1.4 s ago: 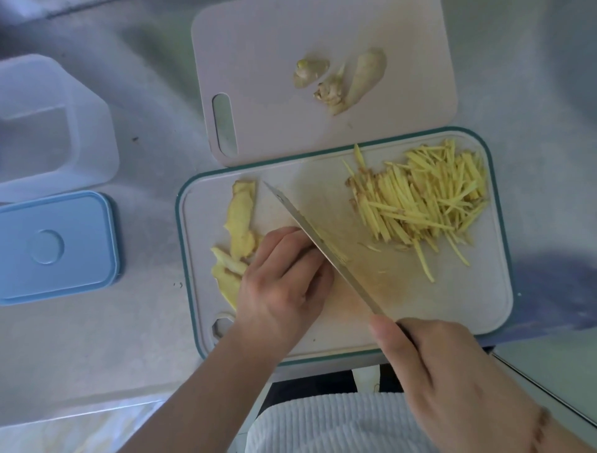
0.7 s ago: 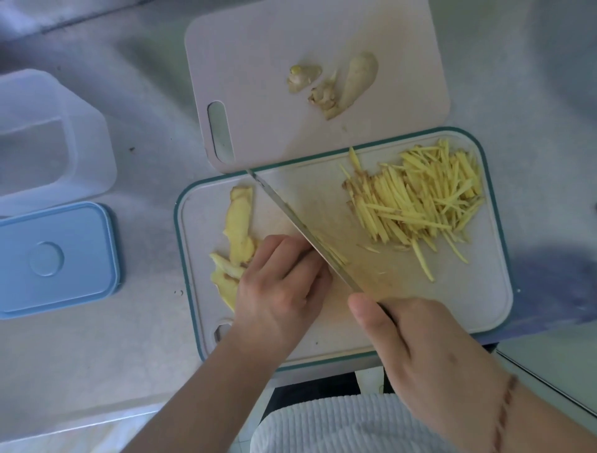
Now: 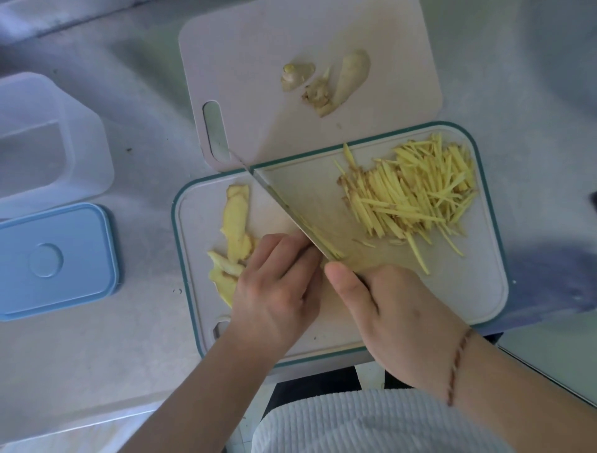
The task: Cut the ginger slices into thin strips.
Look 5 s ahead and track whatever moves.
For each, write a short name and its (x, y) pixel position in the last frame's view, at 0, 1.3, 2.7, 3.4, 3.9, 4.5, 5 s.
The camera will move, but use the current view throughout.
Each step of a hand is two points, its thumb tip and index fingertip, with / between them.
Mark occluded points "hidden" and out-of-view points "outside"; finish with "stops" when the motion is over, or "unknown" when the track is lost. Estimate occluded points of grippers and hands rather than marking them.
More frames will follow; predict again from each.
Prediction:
kitchen knife with black handle: (300, 224) (314, 247) (315, 249) (307, 234) (311, 240) (304, 231) (300, 226)
left hand: (301, 245)/(311, 249) (295, 245)/(303, 257) (282, 260)/(305, 251) (285, 262)/(306, 250) (289, 255)/(305, 248) (293, 244)/(302, 244) (293, 243)/(299, 243)
right hand: (330, 270)/(375, 321) (347, 297)/(396, 349) (349, 303)/(398, 350) (335, 279)/(385, 333) (338, 291)/(388, 344) (325, 276)/(371, 328) (323, 270)/(366, 323)

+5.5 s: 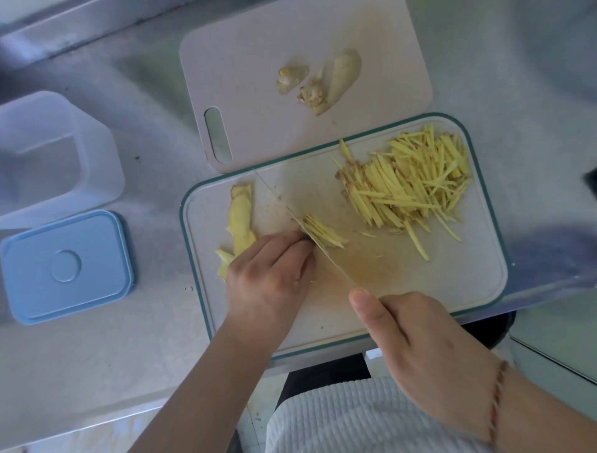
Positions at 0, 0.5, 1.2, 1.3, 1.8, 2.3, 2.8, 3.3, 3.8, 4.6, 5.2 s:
kitchen knife with black handle: (324, 250) (312, 218) (378, 230) (363, 233) (399, 274) (392, 266) (390, 230) (390, 181) (393, 196) (388, 203) (406, 206)
small batch of ginger slices and strips: (322, 234) (325, 233) (378, 194) hidden hidden hidden hidden hidden hidden hidden hidden
stack of long ginger slices: (241, 218) (241, 218) (241, 218) (241, 218) (241, 218) (241, 218) (241, 218) (234, 211) (226, 239) (246, 235) (251, 246)
left hand: (298, 241)/(303, 245) (285, 242)/(300, 248) (256, 251)/(266, 242) (243, 245)/(248, 227) (378, 223)/(364, 217) (417, 218)/(378, 177) (211, 199)/(218, 169) (243, 208)/(231, 192) (227, 229)/(227, 237) (248, 230)/(240, 219) (234, 224)/(232, 205)
right hand: (355, 303)/(404, 345) (342, 252)/(386, 306) (402, 242)/(442, 298) (399, 267)/(446, 310) (478, 343)/(431, 264) (402, 305)/(428, 247) (426, 265)/(457, 264) (441, 208)/(489, 267) (445, 224)/(485, 276) (432, 227)/(477, 284) (455, 230)/(501, 290)

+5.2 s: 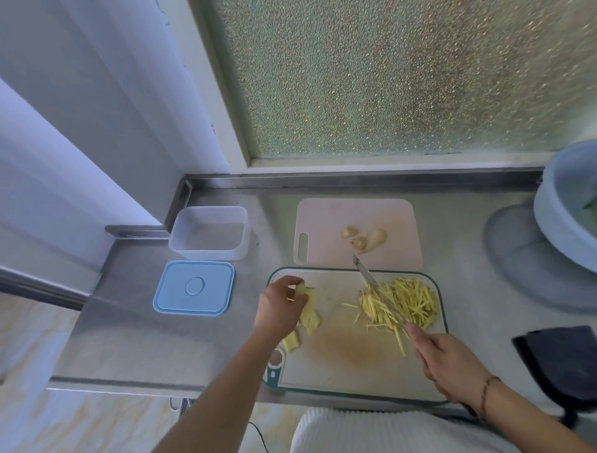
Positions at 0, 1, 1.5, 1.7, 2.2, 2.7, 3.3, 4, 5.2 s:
kitchen knife with black handle: (389, 305) (390, 304) (390, 302) (385, 302) (367, 330) (352, 331) (351, 332) (346, 329) (344, 326)
stack of long ginger slices: (307, 306) (340, 333) (337, 334) (336, 331) (342, 322) (344, 326) (342, 323) stops
left hand: (300, 293)/(302, 284) (331, 316)/(334, 306) (330, 308)/(328, 317) (328, 313)/(328, 306) (336, 334)/(335, 330) (338, 337)/(341, 334) (339, 340)/(342, 337) (338, 338)/(341, 341) (343, 335)/(343, 338)
right hand: (408, 321)/(429, 363) (409, 319)/(430, 360) (408, 316)/(428, 357) (404, 317)/(424, 359) (381, 346)/(401, 389) (368, 346)/(390, 391) (370, 352)/(382, 394) (367, 351)/(385, 394) (361, 345)/(380, 392)

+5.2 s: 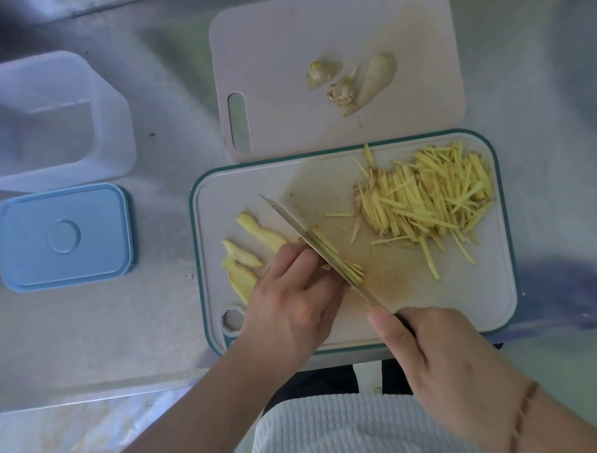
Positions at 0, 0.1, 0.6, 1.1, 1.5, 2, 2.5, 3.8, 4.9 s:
kitchen knife with black handle: (336, 266) (320, 248) (334, 267) (335, 269) (321, 252) (316, 250) (305, 243) (328, 277) (317, 260)
left hand: (335, 267)/(336, 269) (333, 267)/(334, 271) (331, 263)/(329, 273) (333, 263)/(334, 265) (332, 262)/(332, 264) (320, 263)/(327, 267) (325, 260)/(325, 270) (307, 268)/(315, 290) (303, 249)/(310, 253)
right hand: (378, 313)/(412, 363) (360, 293)/(394, 341) (378, 320)/(413, 370) (378, 338)/(416, 380) (352, 299)/(390, 350) (353, 294)/(390, 350) (343, 294)/(384, 344) (379, 328)/(415, 379) (359, 300)/(398, 354)

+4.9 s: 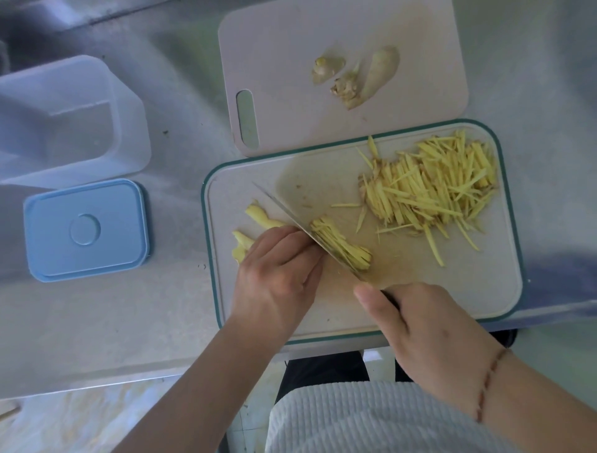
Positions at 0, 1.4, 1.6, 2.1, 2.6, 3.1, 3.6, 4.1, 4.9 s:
kitchen knife with black handle: (324, 247) (335, 262) (319, 242) (330, 260) (350, 275) (416, 222) (433, 231) (426, 239) (404, 228)
stack of long ginger slices: (340, 245) (340, 245) (340, 245) (339, 245) (350, 250) (435, 198) hidden hidden hidden
long narrow ginger slice: (266, 219) (266, 219) (266, 219) (266, 219) (266, 219) (283, 238) (286, 235) (306, 228) (319, 229)
wide ginger slice: (240, 254) (240, 254) (240, 254) (240, 254) (240, 254) (240, 254) (240, 254) (242, 271) (246, 293)
left hand: (310, 239)/(317, 243) (305, 240)/(309, 248) (308, 241)/(311, 249) (307, 244)/(306, 254) (272, 246)/(285, 242) (260, 234)/(267, 229) (265, 223)/(268, 204) (310, 255)/(303, 242) (247, 279)/(241, 261)
right hand: (364, 282)/(403, 336) (368, 309)/(421, 354) (349, 287)/(399, 333) (365, 308)/(409, 354) (394, 323)/(434, 363) (449, 243)/(484, 309) (469, 256)/(529, 324) (465, 261)/(526, 332) (450, 252)/(515, 325)

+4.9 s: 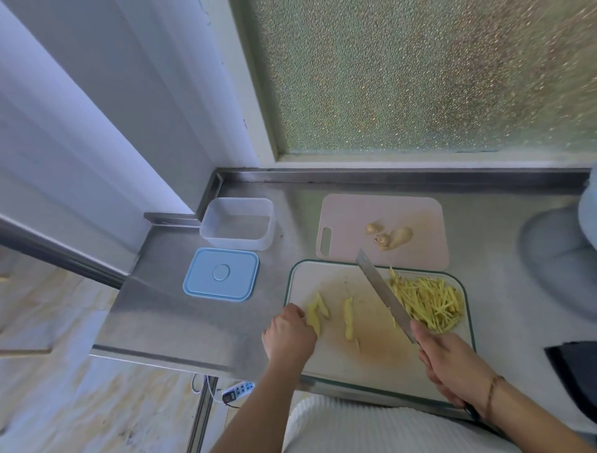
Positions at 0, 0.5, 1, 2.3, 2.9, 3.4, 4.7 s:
kitchen knife with black handle: (393, 304) (400, 305) (396, 322) (384, 327) (376, 326) (375, 327) (372, 319)
long narrow ginger slice: (349, 319) (349, 319) (349, 319) (363, 328) stops
wide ginger slice: (312, 319) (344, 317) (350, 315) (368, 333) stops
left hand: (302, 326)/(301, 315) (331, 325)/(333, 327) (342, 317)/(344, 329) (366, 335)/(363, 327) (364, 328)/(360, 326) stops
right hand: (411, 319)/(439, 362) (418, 320)/(446, 365) (410, 338)/(434, 382) (399, 345)/(424, 387) (400, 347)/(401, 384) (392, 346)/(395, 398) (389, 342)/(400, 385)

